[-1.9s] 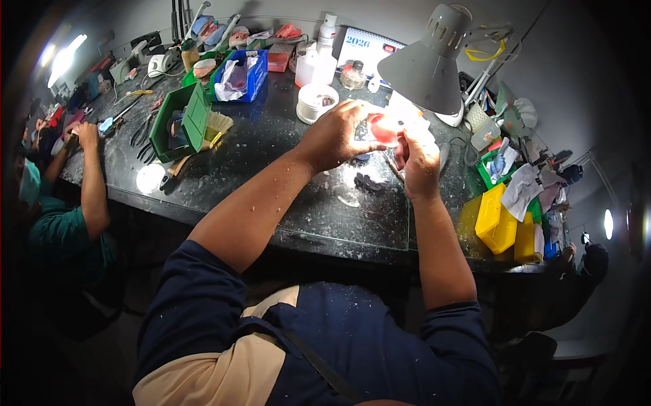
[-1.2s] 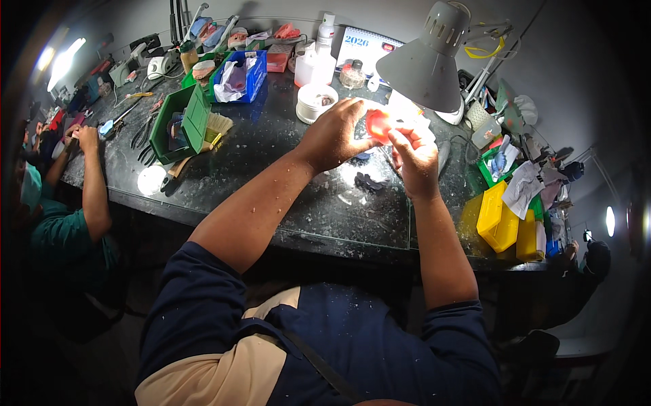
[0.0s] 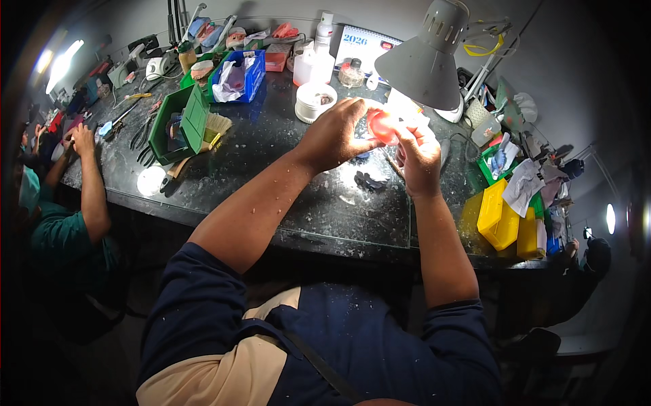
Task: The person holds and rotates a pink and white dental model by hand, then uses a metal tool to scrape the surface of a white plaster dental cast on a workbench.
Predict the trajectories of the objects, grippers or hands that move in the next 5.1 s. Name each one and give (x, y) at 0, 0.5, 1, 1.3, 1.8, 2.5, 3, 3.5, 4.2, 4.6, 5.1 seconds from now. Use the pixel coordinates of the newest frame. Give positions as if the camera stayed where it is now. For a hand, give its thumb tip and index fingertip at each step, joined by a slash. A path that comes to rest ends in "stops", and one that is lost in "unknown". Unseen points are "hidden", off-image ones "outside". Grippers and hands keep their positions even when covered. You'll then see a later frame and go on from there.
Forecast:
pink and white denture model: (382, 125) (386, 130) (370, 123) (376, 120) (371, 122) (382, 114) (378, 108) (377, 109) (379, 124) (381, 118) (388, 126)
left hand: (379, 140)/(377, 107) (382, 144)/(376, 111) (378, 133)/(370, 109) (378, 134)/(371, 107) (368, 118)/(368, 108) (375, 125)/(377, 118) (361, 106)/(367, 108) (362, 107)/(365, 109) (370, 129)/(373, 123) (374, 120)/(376, 118) (381, 126)/(381, 132)
right hand: (399, 125)/(394, 124) (396, 127)/(391, 127) (384, 134)/(386, 118) (387, 130)/(390, 120) (382, 129)/(383, 124) (396, 123)/(394, 119) (393, 123)/(391, 118) (390, 123)/(391, 120) (388, 126)/(383, 122) (379, 131)/(378, 125) (387, 137)/(386, 129)

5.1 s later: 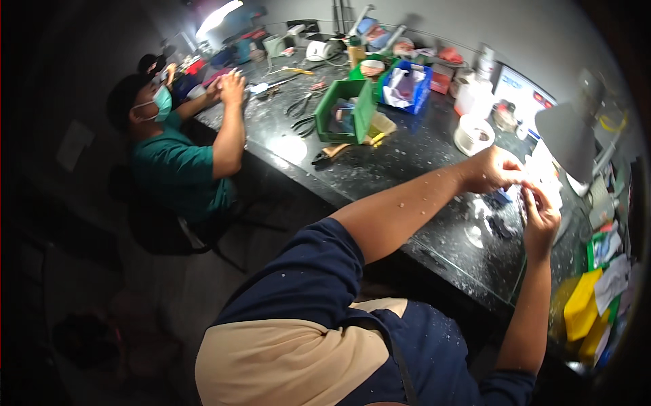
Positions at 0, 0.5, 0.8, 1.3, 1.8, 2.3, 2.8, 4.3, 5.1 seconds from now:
pink and white denture model: (529, 179) (532, 176) (532, 178) (530, 176) (517, 173) (521, 171) (515, 169) (529, 178) (529, 179)
left hand: (525, 177)/(523, 182) (525, 178)/(522, 181) (525, 180)/(521, 179) (526, 182)/(521, 179) (523, 179)/(519, 182) (518, 170)/(517, 175) (509, 159)/(512, 170) (526, 178)/(524, 183) (525, 171)/(522, 178)
right hand: (525, 189)/(526, 181) (527, 188)/(527, 181) (529, 191)/(528, 183) (527, 189)/(527, 184) (521, 192)/(521, 185) (521, 185)/(523, 179) (512, 181)/(517, 177) (525, 189)/(526, 184) (527, 190)/(528, 184)

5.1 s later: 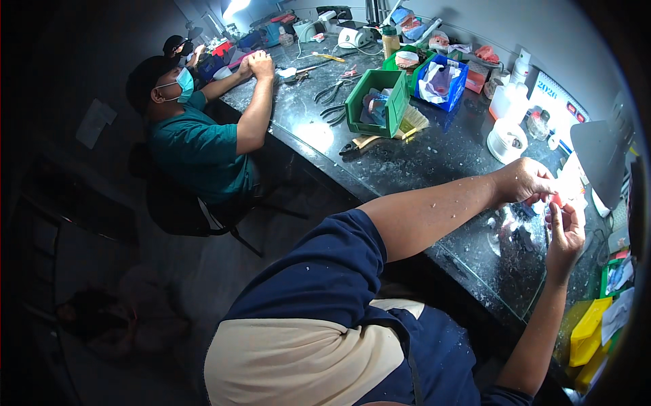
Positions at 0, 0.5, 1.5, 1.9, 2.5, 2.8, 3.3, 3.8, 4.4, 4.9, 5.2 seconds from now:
pink and white denture model: (558, 196) (557, 197) (565, 191) (558, 186) (552, 181) (551, 182) (550, 191) (550, 188) (538, 191) (467, 166) (452, 195)
left hand: (555, 187)/(552, 194) (554, 186)/(550, 195) (554, 205)/(556, 173) (556, 213)/(556, 170) (549, 203)/(553, 165) (545, 200)/(551, 166) (544, 204)/(552, 170) (559, 199)/(554, 182) (534, 183)/(529, 170) (457, 150)/(444, 147) (447, 183)/(432, 180)
right hand: (554, 206)/(556, 200) (551, 204)/(555, 201) (568, 212)/(568, 200) (567, 205)/(565, 189) (553, 200)/(561, 186) (548, 203)/(559, 183) (542, 212)/(554, 183) (553, 207)/(560, 190) (547, 198)/(539, 195) stops

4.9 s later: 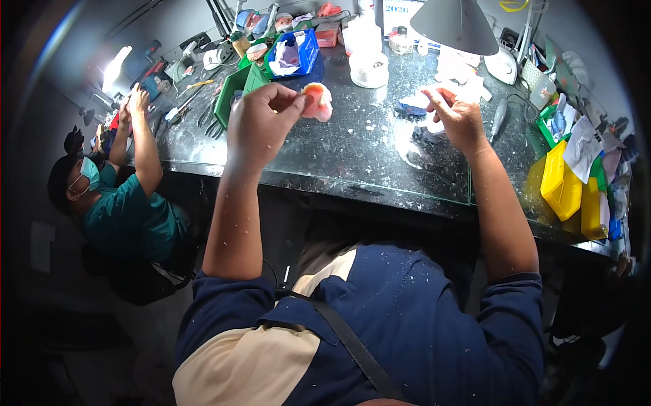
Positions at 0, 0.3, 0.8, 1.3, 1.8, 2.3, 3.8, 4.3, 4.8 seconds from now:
pink and white denture model: (316, 101) (329, 135) (333, 140) (326, 141) (326, 141) (328, 142) stops
left hand: (308, 96)/(299, 100) (324, 130)/(311, 134) (326, 137)/(306, 130) (336, 152)/(315, 116) (343, 154)/(321, 111) (325, 153)/(317, 104) stops
right hand: (425, 90)/(423, 93) (424, 93)/(424, 96) (427, 95)/(426, 96) (429, 98)/(429, 95) (434, 99)/(431, 98) (366, 172)/(360, 153) (353, 177)/(346, 140) (354, 178)/(349, 145) (354, 177)/(350, 146)

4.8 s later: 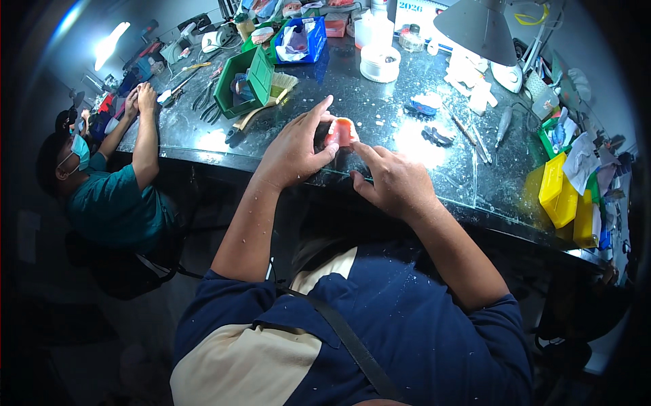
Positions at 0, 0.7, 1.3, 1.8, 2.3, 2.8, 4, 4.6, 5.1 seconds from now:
right hand: (360, 173)/(358, 141) (358, 171)/(355, 136) (364, 173)/(360, 134) (364, 173)/(363, 135) (363, 173)/(362, 140) (367, 173)/(367, 147) (359, 179)/(368, 162) stops

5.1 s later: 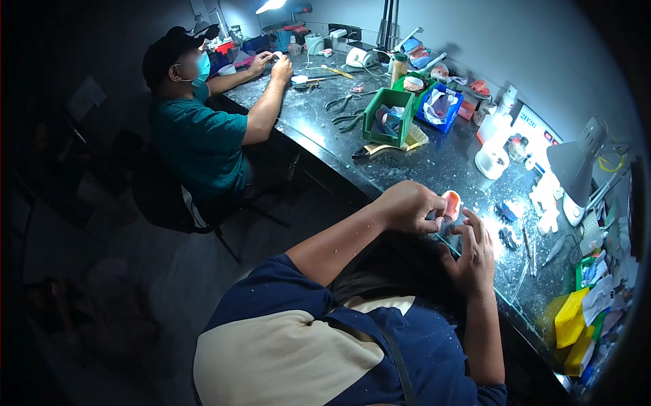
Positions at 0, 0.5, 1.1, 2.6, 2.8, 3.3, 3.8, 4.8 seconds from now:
pink and white denture model: (450, 205) (449, 203) (450, 203) (447, 206) (448, 206) (448, 202) (451, 202) (517, 208)
left hand: (438, 219)/(431, 212) (438, 218)/(432, 211) (440, 217)/(433, 211) (436, 220)/(428, 213) (438, 220)/(430, 214) (443, 196)/(435, 188) (452, 193)/(451, 185) (506, 207)/(516, 186)
right hand: (445, 245)/(455, 230) (445, 243)/(455, 227) (446, 245)/(458, 225) (539, 283)/(537, 285) (542, 284)/(538, 285) (541, 267)/(539, 270) (534, 260)/(534, 266) (520, 221)/(528, 210)

